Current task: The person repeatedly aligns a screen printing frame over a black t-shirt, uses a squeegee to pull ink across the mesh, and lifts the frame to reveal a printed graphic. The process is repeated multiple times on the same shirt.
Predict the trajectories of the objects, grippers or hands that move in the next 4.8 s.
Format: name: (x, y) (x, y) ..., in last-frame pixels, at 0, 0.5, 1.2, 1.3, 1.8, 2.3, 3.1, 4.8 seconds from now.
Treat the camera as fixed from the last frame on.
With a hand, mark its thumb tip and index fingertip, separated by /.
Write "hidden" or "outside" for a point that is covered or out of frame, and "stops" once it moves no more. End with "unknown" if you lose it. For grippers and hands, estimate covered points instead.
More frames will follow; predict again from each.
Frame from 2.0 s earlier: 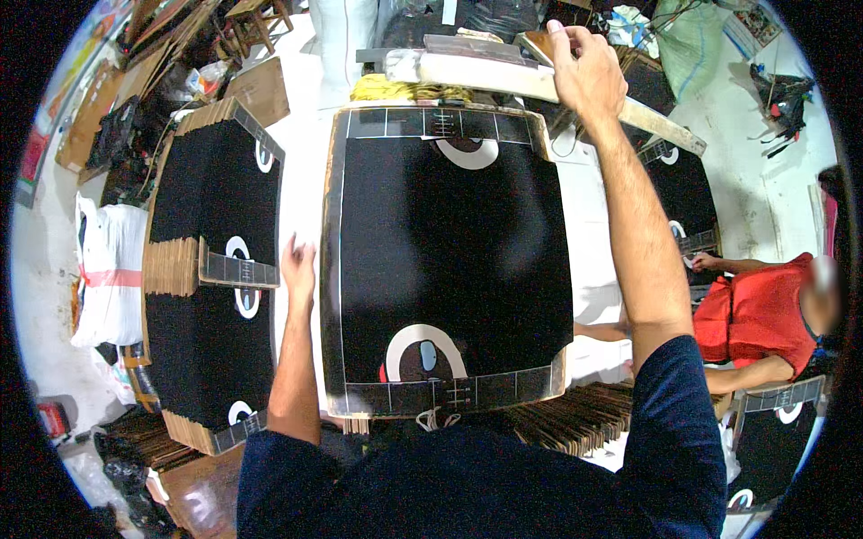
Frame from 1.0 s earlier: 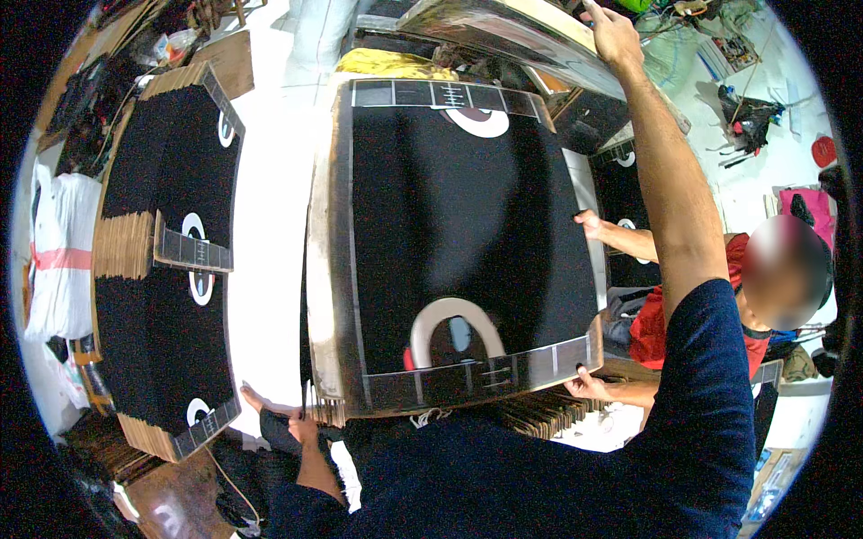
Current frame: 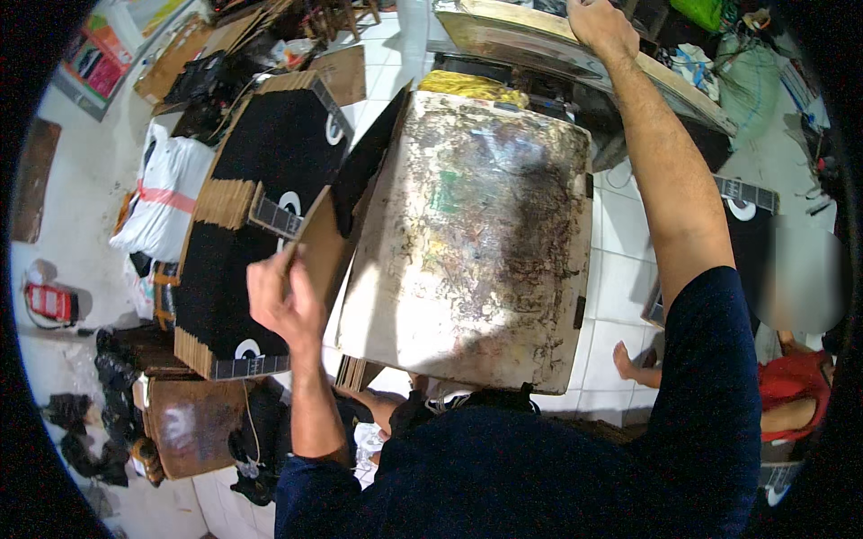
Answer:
wooden screen printing frame: (573, 57) (576, 53) (574, 46) (571, 43) (577, 61) (582, 66) (555, 68) hidden
black printed t-shirt on a board: (344, 209) (414, 242) (418, 235) (425, 233) (489, 260) (471, 260) (474, 249) (472, 250)
left hand: (294, 257)/(290, 247) (530, 372)/(538, 357) (286, 322)/(299, 336) (293, 318)/(305, 332) (346, 300)/(352, 318) (338, 311)/(339, 324) (347, 309)/(340, 317) (541, 208)/(549, 180)
right hand: outside/(590, 17) outside/(586, 16) outside/(602, 4) outside/(603, 10) (586, 3)/(600, 15) outside/(600, 13) outside unknown

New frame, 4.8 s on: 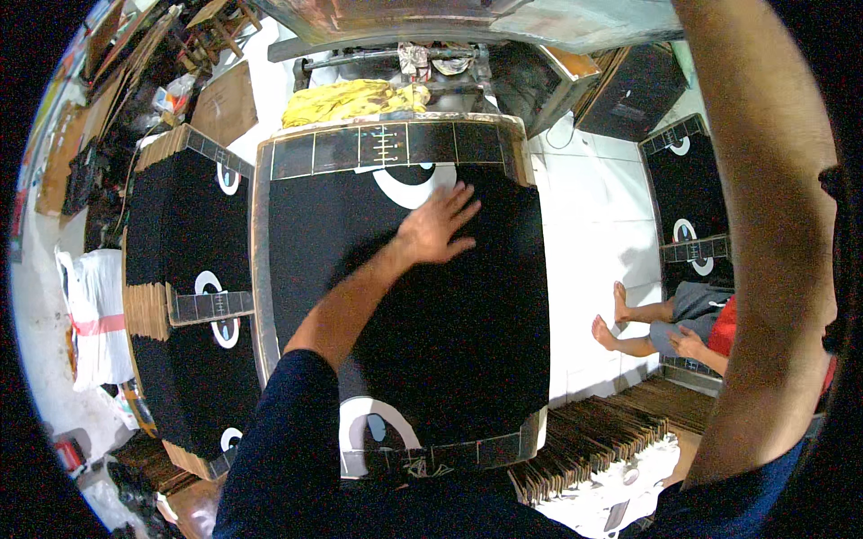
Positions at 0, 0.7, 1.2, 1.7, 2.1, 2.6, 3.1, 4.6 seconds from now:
wooden screen printing frame: hidden (443, 3) (455, 211) (445, 209) (445, 212) (446, 215) (447, 217) (434, 214)
ink-stained squeegee: hidden hidden (409, 116) (408, 111) (412, 128) (421, 135) (428, 215) (413, 152)
left hand: (473, 245)/(477, 203) (411, 188)/(378, 153) (352, 318)/(372, 319) (379, 341)/(321, 306) (382, 342)/(322, 307) (381, 341)/(324, 307) (375, 339)/(323, 307) (383, 340)/(311, 310)

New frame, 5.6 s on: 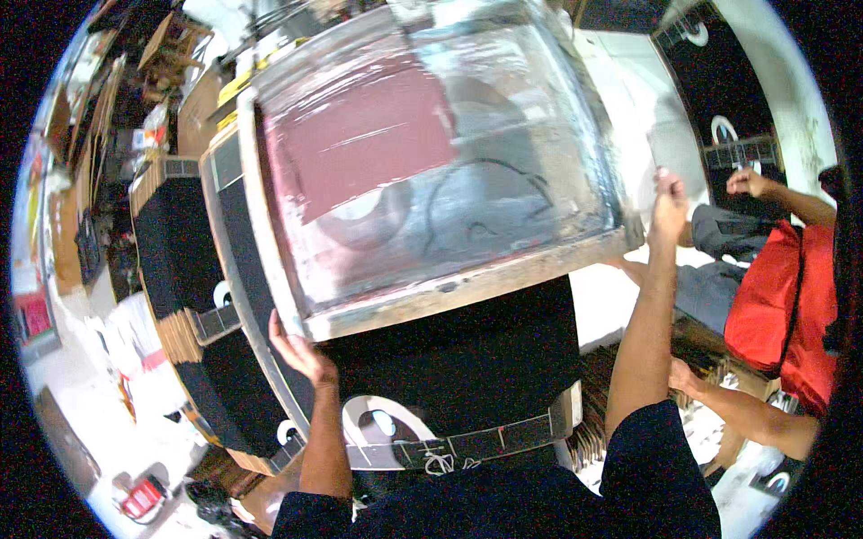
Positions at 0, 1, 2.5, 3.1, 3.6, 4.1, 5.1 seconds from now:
wooden screen printing frame: (431, 168) (263, 188) (408, 163) (414, 154) (418, 162) (405, 177) (256, 197)
spray bottle with purple nozzle: hidden (459, 250) (470, 210) (538, 220) (627, 209) (644, 296) hidden
left hand: (292, 327)/(272, 311) (197, 341)/(208, 330) (302, 309)/(306, 294) (297, 308)/(303, 296) (261, 326)/(286, 308) (243, 335)/(257, 317) (193, 344)/(190, 337)
right hand: (652, 169)/(649, 169) (462, 258)/(454, 234) (408, 173)/(431, 178) (494, 170)/(503, 191) (592, 186)/(597, 194) (621, 306)/(625, 258) (443, 257)/(438, 243)

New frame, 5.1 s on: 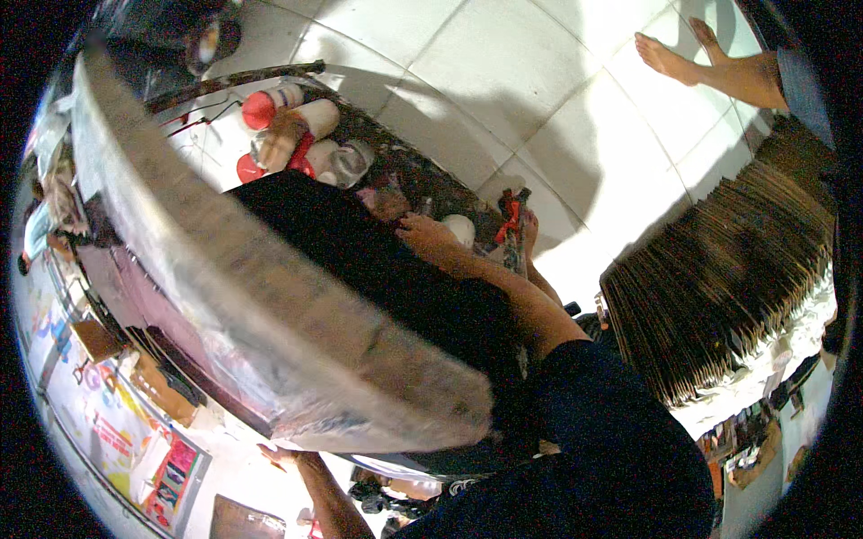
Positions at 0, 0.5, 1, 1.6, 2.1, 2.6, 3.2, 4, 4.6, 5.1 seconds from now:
wooden screen printing frame: (229, 303) (281, 218) (177, 497) hidden hidden hidden (48, 379) hidden hidden hidden
black printed t-shirt on a board: hidden hidden hidden hidden hidden hidden hidden (305, 468) outside (312, 453)
left hand: (258, 444)/(259, 433) (273, 429)/(278, 400) (225, 489)/(205, 454) (307, 393)/(277, 391) (305, 393)/(276, 390) (353, 408)/(355, 404) (444, 395)/(445, 390) (297, 474)/(301, 475) outside (441, 480)/(418, 470)
right hand: (410, 240)/(396, 230) (640, 276)/(665, 208) (164, 518)/(138, 511) unknown

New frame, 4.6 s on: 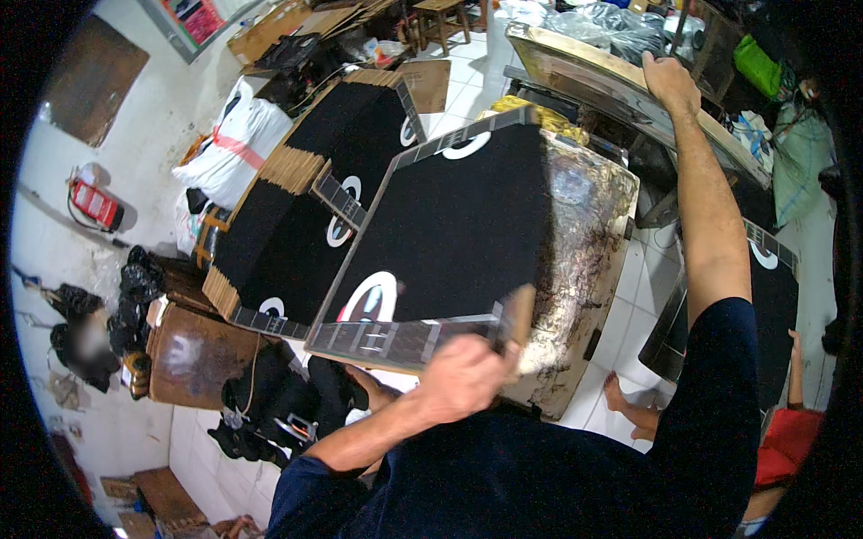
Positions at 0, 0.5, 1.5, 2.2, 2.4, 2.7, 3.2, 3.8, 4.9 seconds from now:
wooden screen printing frame: (627, 97) (628, 99) (634, 100) (635, 107) (633, 102) (633, 94) (617, 100) (607, 103) (606, 69)
black printed t-shirt on a board: (438, 243) (451, 246) (562, 292) (506, 284) (512, 282) (510, 280) (509, 279) (507, 277) (513, 260)
left hand: (493, 365)/(506, 347) (497, 357)/(492, 338) (404, 273)/(404, 293) (358, 275)/(358, 287) (365, 275)/(364, 290) (371, 276)/(367, 295) (382, 281)/(367, 288) (384, 274)/(364, 272) (576, 174)/(567, 155)
right hand: (646, 55)/(662, 68) (648, 57)/(661, 68) (660, 59)/(669, 77) (655, 52)/(667, 70) (655, 49)/(666, 66) (655, 42)/(669, 60) (657, 36)/(678, 55) (661, 20)/(685, 41) outside

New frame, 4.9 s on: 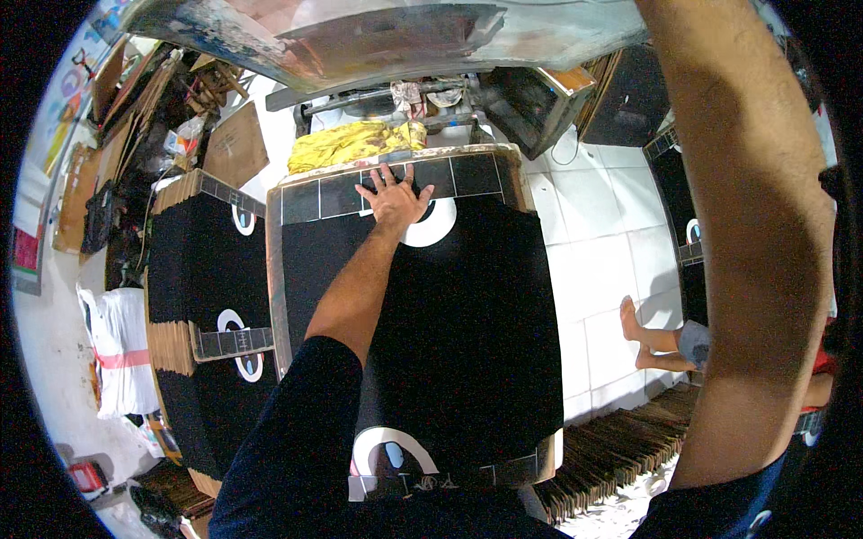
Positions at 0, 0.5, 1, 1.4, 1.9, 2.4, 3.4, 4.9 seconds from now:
wooden screen printing frame: (391, 38) (401, 54) (416, 77) (432, 105) (456, 242) (446, 245) (444, 246) (457, 245)
ink-stained squeegee: hidden hidden hidden hidden (401, 156) (402, 152) (413, 165) (415, 208)
left hand: (432, 187)/(409, 165) (421, 185)/(406, 167) (404, 174)/(392, 156) (298, 250)/(303, 222) (357, 355)/(369, 358) (395, 370)/(336, 341) (397, 370)/(340, 341) (385, 372)/(332, 345)

